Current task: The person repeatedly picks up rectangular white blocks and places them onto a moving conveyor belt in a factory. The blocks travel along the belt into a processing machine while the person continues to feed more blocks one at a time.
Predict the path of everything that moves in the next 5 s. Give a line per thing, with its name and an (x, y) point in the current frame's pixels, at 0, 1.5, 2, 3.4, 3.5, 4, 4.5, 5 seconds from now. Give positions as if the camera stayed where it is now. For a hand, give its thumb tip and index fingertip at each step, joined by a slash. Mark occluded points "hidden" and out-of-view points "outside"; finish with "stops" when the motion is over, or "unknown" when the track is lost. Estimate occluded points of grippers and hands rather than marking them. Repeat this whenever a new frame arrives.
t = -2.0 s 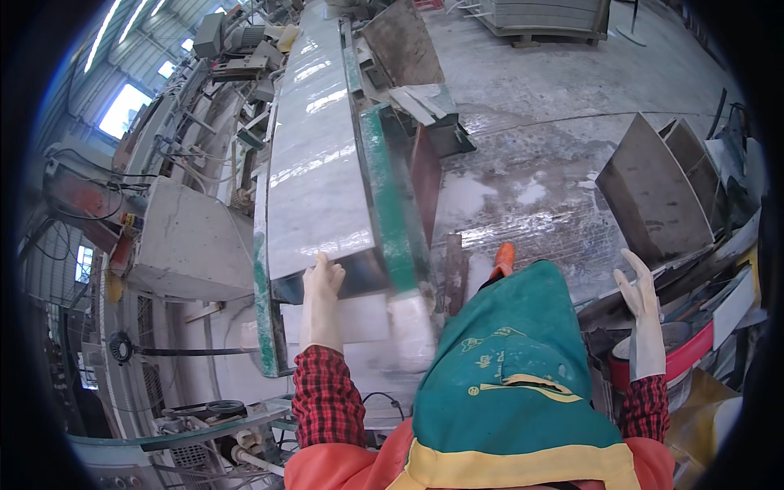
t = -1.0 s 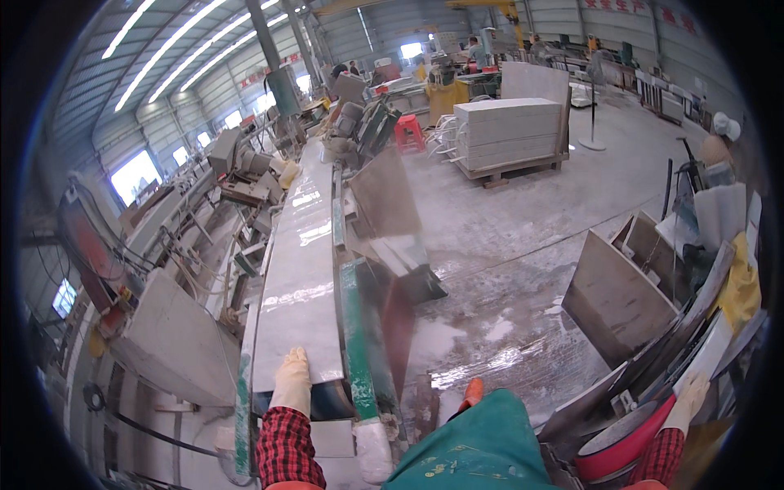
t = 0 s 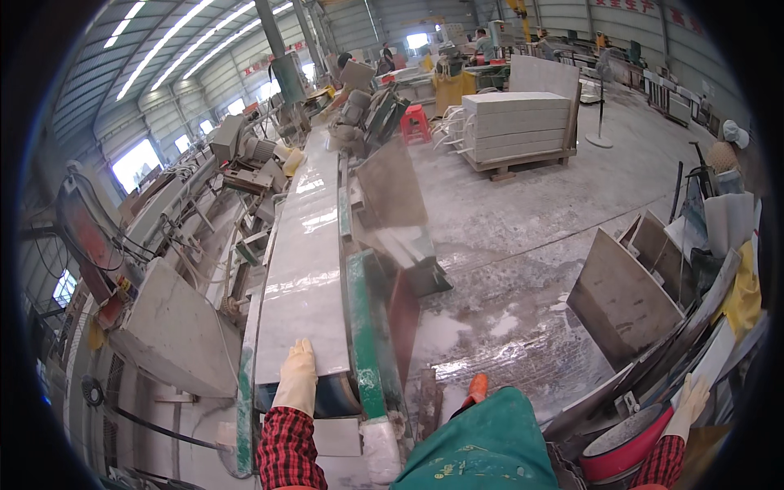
white rectangular stone block: (710, 360) (710, 360) (710, 360) (711, 366) (702, 372) (404, 348) (300, 385) (304, 376)

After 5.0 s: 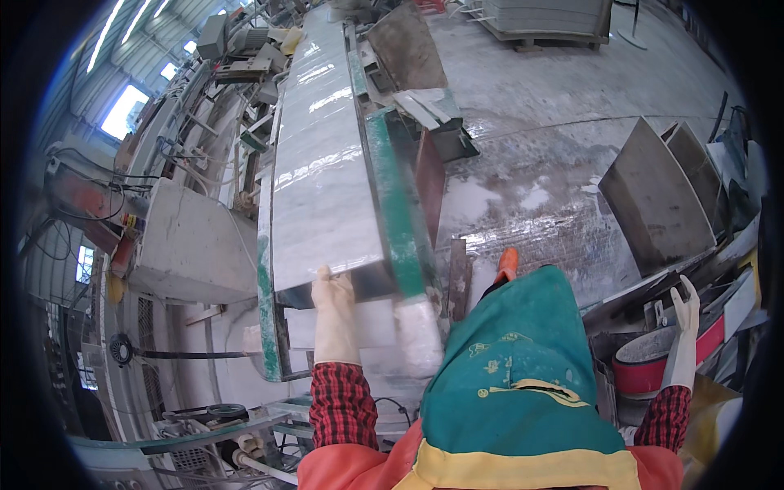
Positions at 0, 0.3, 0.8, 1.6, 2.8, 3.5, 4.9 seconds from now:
white rectangular stone block: (327, 256) (325, 254) (328, 248) (323, 243) (314, 236) (322, 227) (324, 228)
left hand: (324, 268)/(325, 264) (318, 259)/(329, 263) (325, 276)/(308, 249) (326, 269)/(319, 223) (328, 261)/(312, 217) (329, 263)/(316, 214) (334, 248)/(319, 207)
right hand: (675, 290)/(682, 275) (661, 289)/(668, 272) (708, 293)/(718, 282) (724, 312)/(725, 318) (718, 316)/(725, 318) (716, 322)/(722, 323) (709, 330)/(715, 329)

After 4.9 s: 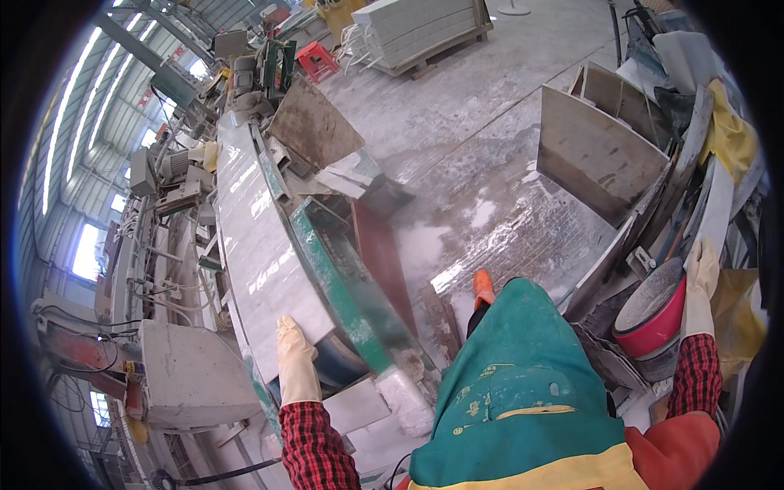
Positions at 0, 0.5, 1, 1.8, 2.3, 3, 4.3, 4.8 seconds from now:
white rectangular stone block: (713, 217) (713, 217) (712, 216) (400, 230) (301, 371) (308, 360) (304, 354) (300, 356)
left hand: (310, 347)/(282, 315) (310, 351)/(283, 313) (315, 345)/(290, 310) (373, 290)/(386, 271) (306, 381)/(302, 379) (310, 371)/(301, 369) (315, 366)/(318, 364) (300, 357)/(288, 340)
right hand: (700, 245)/(707, 240) (697, 249)/(705, 243) (687, 254)/(706, 240) (475, 273)/(436, 222) (425, 284)/(399, 263) (687, 225)/(694, 209) unknown

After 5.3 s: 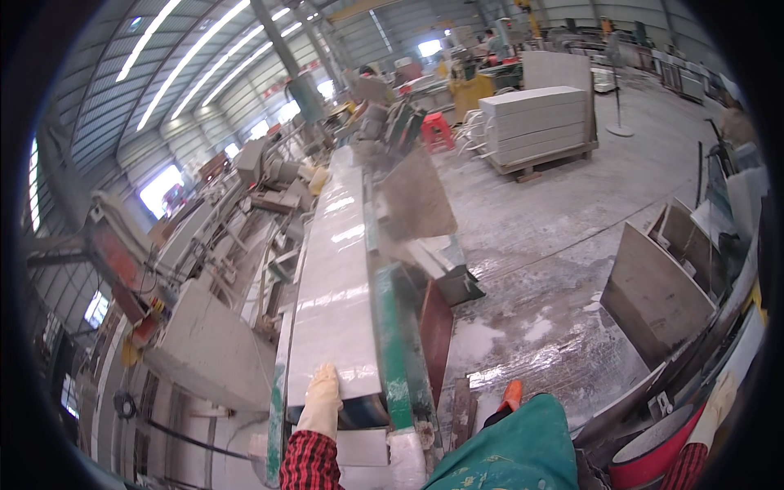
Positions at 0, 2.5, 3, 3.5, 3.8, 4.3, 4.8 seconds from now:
white rectangular stone block: (741, 355) hidden hidden hidden hidden (734, 367) (748, 339)
left hand: (335, 399)/(330, 366) (337, 391)/(331, 356) (337, 389)/(332, 356) (336, 387)/(331, 355) (337, 384)/(333, 353) (338, 381)/(335, 353) (331, 392)/(324, 369)

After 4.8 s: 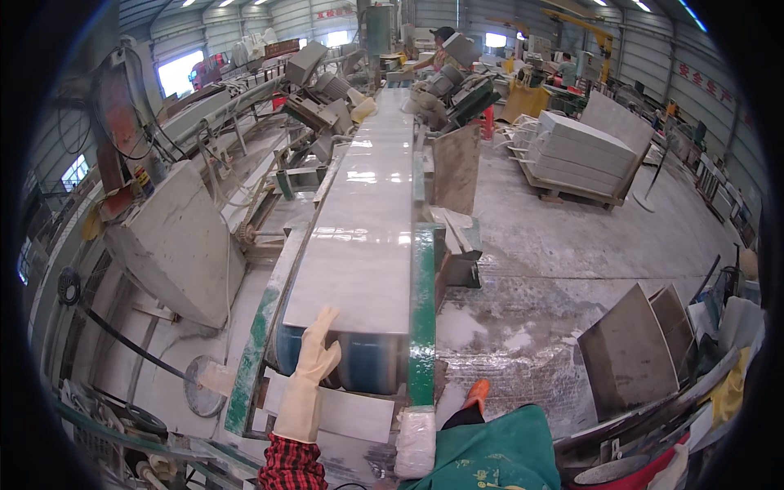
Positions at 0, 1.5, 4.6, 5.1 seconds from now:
white rectangular stone block: (701, 423) (340, 347) (335, 326) (336, 325)
left hand: (336, 341)/(338, 312) (338, 356)/(325, 345) (329, 323)/(333, 303) (320, 338)/(333, 298)
right hand: (678, 445)/(684, 441) (647, 399)/(654, 389) unknown

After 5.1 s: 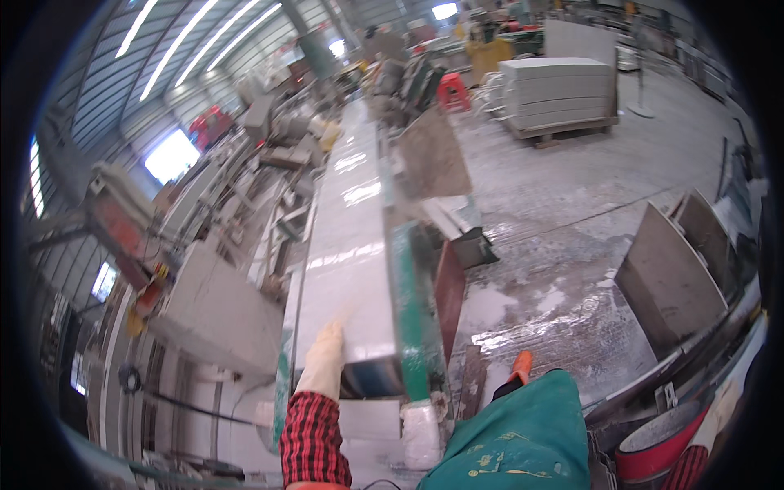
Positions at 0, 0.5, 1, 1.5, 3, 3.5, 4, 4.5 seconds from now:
white rectangular stone block: (345, 344) (350, 343) (348, 339) (349, 338) hidden (341, 327) (338, 335) (338, 335)
white rectangular stone block: (739, 371) (739, 371) (739, 371) (739, 371) hidden (745, 359) (453, 301) (339, 381)
left hand: (335, 360)/(337, 322) (340, 343)/(341, 323) (343, 344)/(343, 318) (343, 337)/(343, 316) (543, 376)/(549, 368) (355, 335)/(357, 321) (406, 347)/(418, 331) (337, 387)/(334, 378)

